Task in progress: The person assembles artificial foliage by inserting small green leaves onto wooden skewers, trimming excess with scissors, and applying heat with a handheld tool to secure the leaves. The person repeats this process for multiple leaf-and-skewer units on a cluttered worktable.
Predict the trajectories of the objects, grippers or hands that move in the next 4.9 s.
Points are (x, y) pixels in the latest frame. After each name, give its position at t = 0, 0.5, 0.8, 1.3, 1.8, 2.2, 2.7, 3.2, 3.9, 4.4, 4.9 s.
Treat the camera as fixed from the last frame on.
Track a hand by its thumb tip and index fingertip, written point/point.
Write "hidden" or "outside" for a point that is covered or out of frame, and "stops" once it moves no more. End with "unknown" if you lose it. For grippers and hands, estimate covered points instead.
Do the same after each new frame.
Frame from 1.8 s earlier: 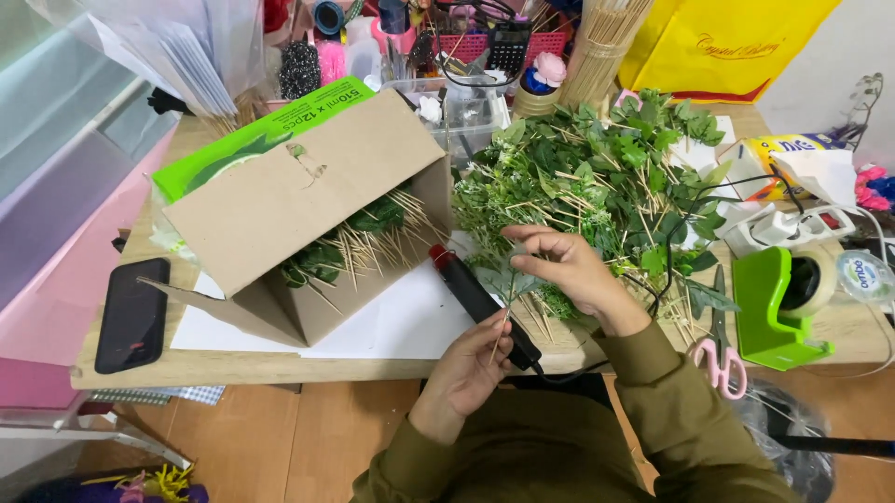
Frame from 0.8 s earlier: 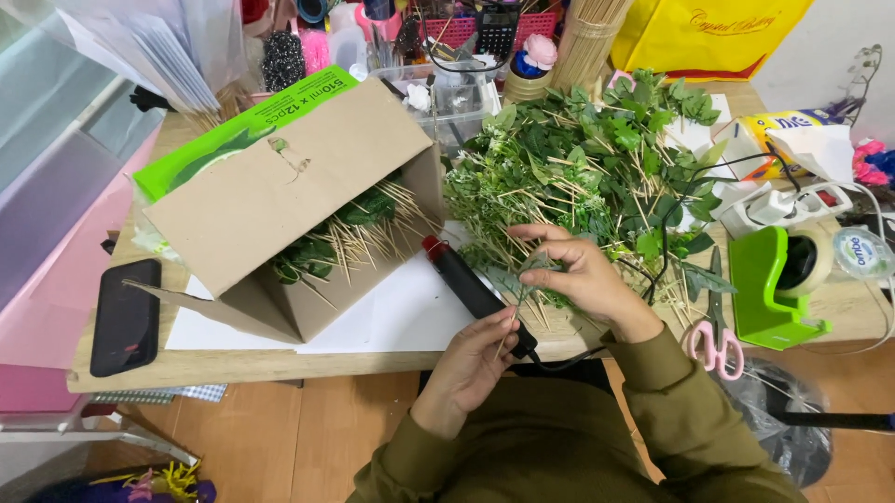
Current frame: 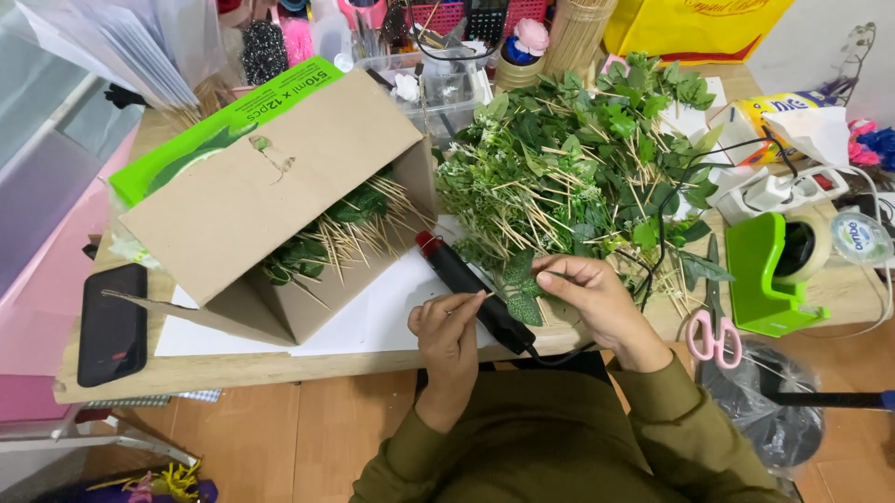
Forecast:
veined green leaf sprig on a skewer: (516, 289) (523, 294) (537, 285) (559, 277) (548, 287) (542, 288) (546, 294) (567, 284) (603, 309) (605, 312) (613, 312)
pink-handled scissors: (713, 313) (713, 313) (713, 313) (713, 313) (713, 313) (713, 313) (714, 321) (778, 430) (689, 397) (684, 397) (682, 402)
left hand: (467, 307)/(484, 291) (474, 300)/(499, 288) (479, 298)/(501, 287) (549, 323)/(519, 271) (530, 291)/(514, 259) (529, 289)/(513, 255) (545, 298)/(538, 274) (575, 287)/(581, 265) (605, 312)/(621, 298) (606, 318)/(622, 302) (611, 323)/(624, 303)
right hand: (542, 278)/(539, 287) (543, 291)/(538, 296) (540, 312)/(537, 304) (556, 302)/(552, 300) (564, 309)/(561, 298) (651, 305)/(657, 304) (694, 351)/(721, 354) (781, 479)/(752, 445) (748, 448)/(679, 425) (740, 451)/(684, 430) (733, 460)/(686, 440)

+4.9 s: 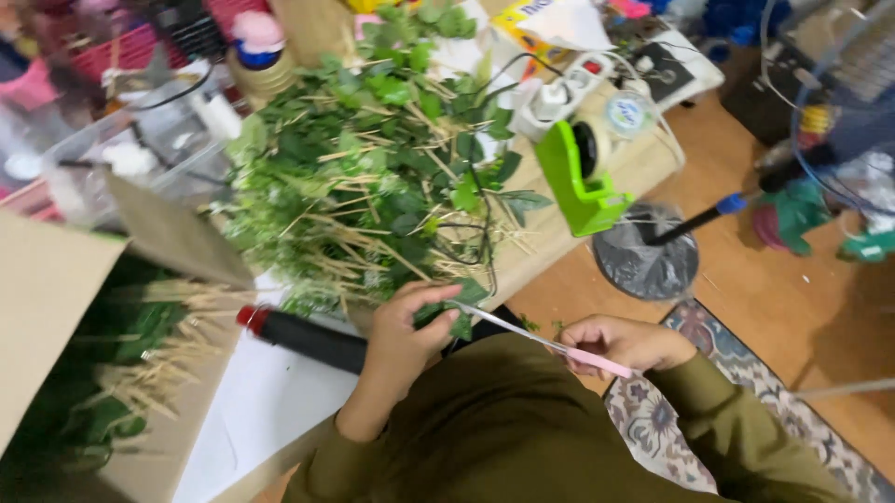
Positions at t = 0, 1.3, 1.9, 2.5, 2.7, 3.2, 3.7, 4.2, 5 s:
veined green leaf sprig on a skewer: (453, 303) (452, 262) (448, 253) (454, 252) (456, 252) (453, 252) (455, 254) (437, 264) (456, 271)
pink-handled scissors: (552, 345) (569, 341) (530, 340) (528, 339) (529, 339) (530, 336) (540, 332) (581, 264) (545, 230)
left hand: (456, 315)/(460, 288) (440, 279)/(438, 248) (444, 278)/(437, 246) (451, 278)/(443, 247) (453, 279)/(443, 247) (451, 278)/(440, 247) (451, 278)/(442, 247) (433, 278)/(418, 257) (452, 284)/(442, 268)
right hand: (604, 382)/(573, 371) (611, 381)/(578, 372) (552, 376)/(527, 368) (566, 377)/(539, 370) (567, 376)/(542, 369) (566, 371)/(543, 369) (584, 373)/(557, 363) (583, 299)/(593, 293) (527, 272)/(526, 243)

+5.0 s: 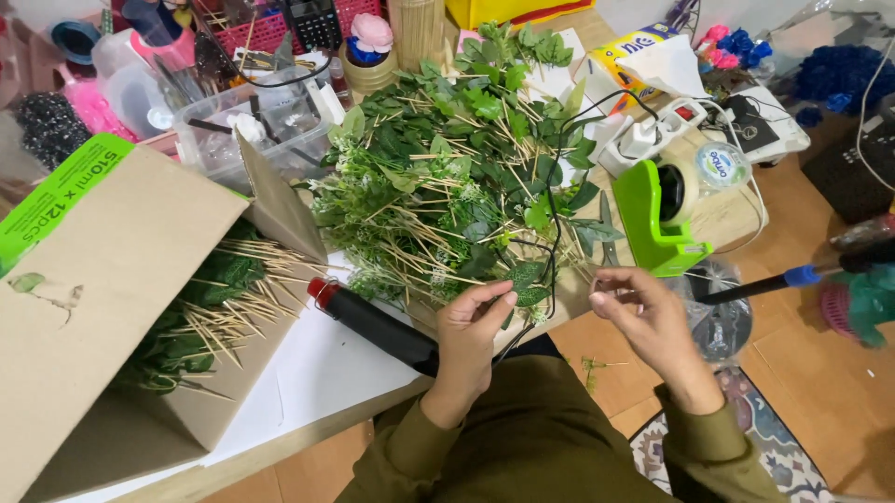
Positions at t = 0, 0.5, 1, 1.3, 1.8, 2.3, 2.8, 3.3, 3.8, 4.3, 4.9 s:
veined green leaf sprig on a skewer: (523, 286) (535, 295) (522, 315) (525, 313) (518, 256) (519, 272) (468, 243) (453, 285) hidden hidden hidden
left hand: (517, 298)/(510, 281) (493, 309)/(465, 264) (460, 306)/(449, 278) (466, 329)/(473, 314) (492, 311)/(490, 296) (505, 321)/(502, 310) (484, 300)/(478, 284) (454, 335)/(455, 322) (235, 286)/(229, 275) (193, 242)/(181, 232) (321, 340)/(320, 327)
right hand: (590, 302)/(595, 273) (547, 303)/(555, 313) (541, 322)/(547, 325) (548, 311)/(545, 300) (500, 284)/(494, 274) (498, 309)/(498, 303) (481, 313)/(479, 290) (491, 344)/(479, 316) (459, 339)/(441, 323) (490, 328)/(475, 313) (555, 305)/(540, 291)

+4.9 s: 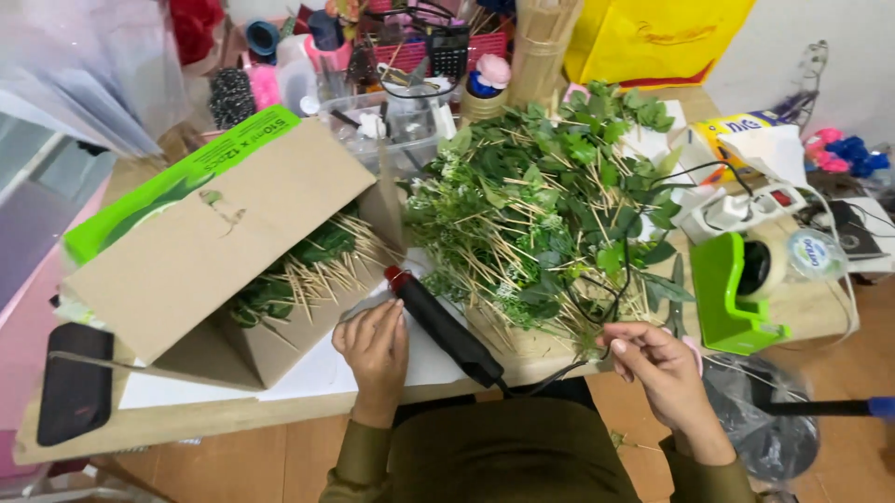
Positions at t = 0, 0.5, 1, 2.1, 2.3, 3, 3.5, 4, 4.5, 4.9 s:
dark green three-leaf sprig on a skewer: hidden hidden hidden (459, 302) (427, 312) (474, 312) (502, 321) (495, 303) (504, 306) (488, 312)
left hand: (399, 315)/(402, 304) (403, 318)/(408, 305) (404, 318)/(408, 306) (471, 326)/(470, 320) (438, 343)/(440, 330) (473, 328)/(485, 312) (499, 336)/(504, 332) (502, 321)/(502, 319) (508, 342)/(520, 339) (489, 339)/(498, 340)
right hand: (619, 344)/(606, 328) (635, 251)/(626, 247) (598, 223)/(602, 227) (500, 371)/(494, 339) (463, 395)/(459, 342) (490, 357)/(480, 358) (512, 356)/(505, 354) (501, 335)/(501, 328) (508, 366)/(502, 365) (492, 359)/(494, 361)

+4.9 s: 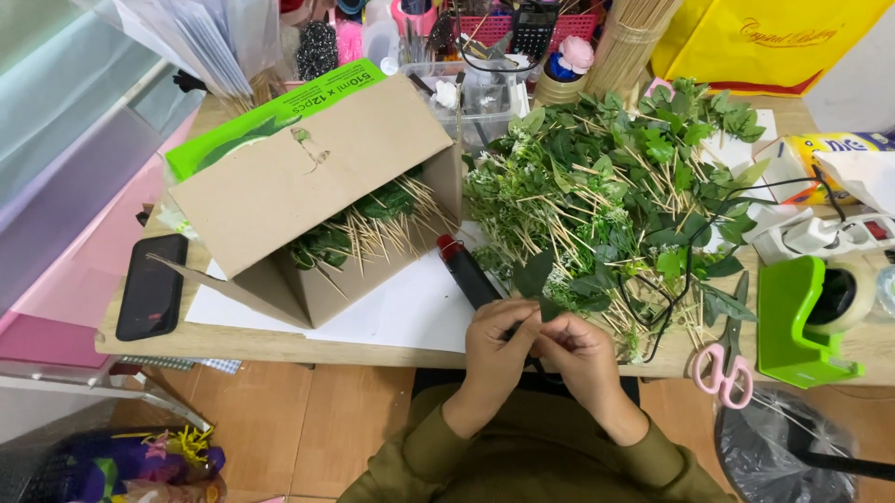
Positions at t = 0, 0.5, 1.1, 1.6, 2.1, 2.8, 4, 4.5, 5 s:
dark green three-leaf sprig on a skewer: (540, 289) (440, 296) (444, 312) (462, 316) (456, 315) (451, 315) (454, 311) stops
black heat gun with red nozzle: (481, 291) (486, 299) (560, 312) (619, 319) (533, 297) (481, 307) (490, 301) (494, 283) (504, 274)
left hand: (540, 314)/(548, 317) (415, 322)/(430, 304) (407, 310)/(419, 314) (420, 313)/(435, 318) (421, 316)/(435, 316) (419, 314)/(431, 316) (426, 314)/(434, 319) (425, 321)/(438, 319) (421, 319)/(438, 319)
right hand: (534, 337)/(536, 339) (491, 349)/(496, 304) (601, 371)/(585, 308) (672, 373)/(631, 300) (576, 310)/(528, 288) (510, 307)/(470, 302) (511, 308)/(486, 301) (514, 288)/(493, 280) (529, 284)/(496, 266)

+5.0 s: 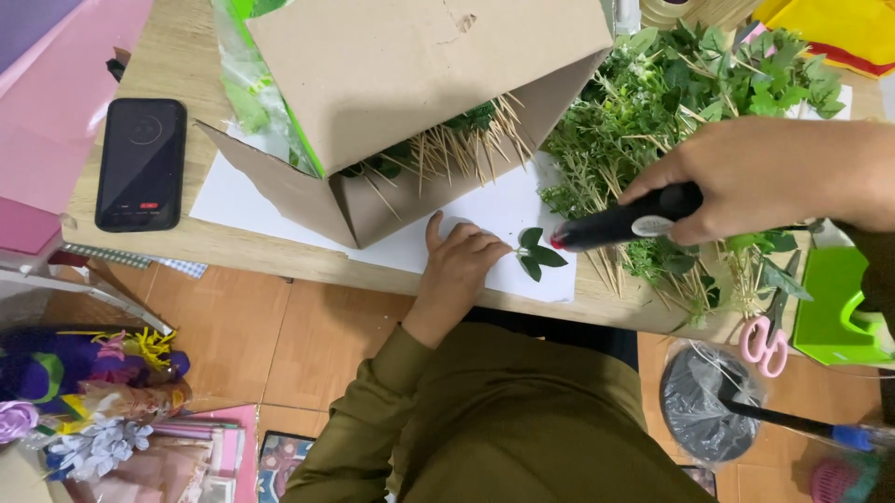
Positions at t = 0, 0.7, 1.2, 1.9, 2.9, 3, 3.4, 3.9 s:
black heat gun with red nozzle: (628, 221) (587, 201) (606, 248) (577, 266) (625, 210) (613, 206) (613, 193) (659, 246)
right hand: (681, 238)/(622, 210) (629, 209)/(586, 195) (657, 258)/(606, 244) (617, 284)/(576, 248) (671, 224)/(623, 194) (657, 223)/(610, 194) (647, 208)/(610, 179) (706, 268)/(652, 235)

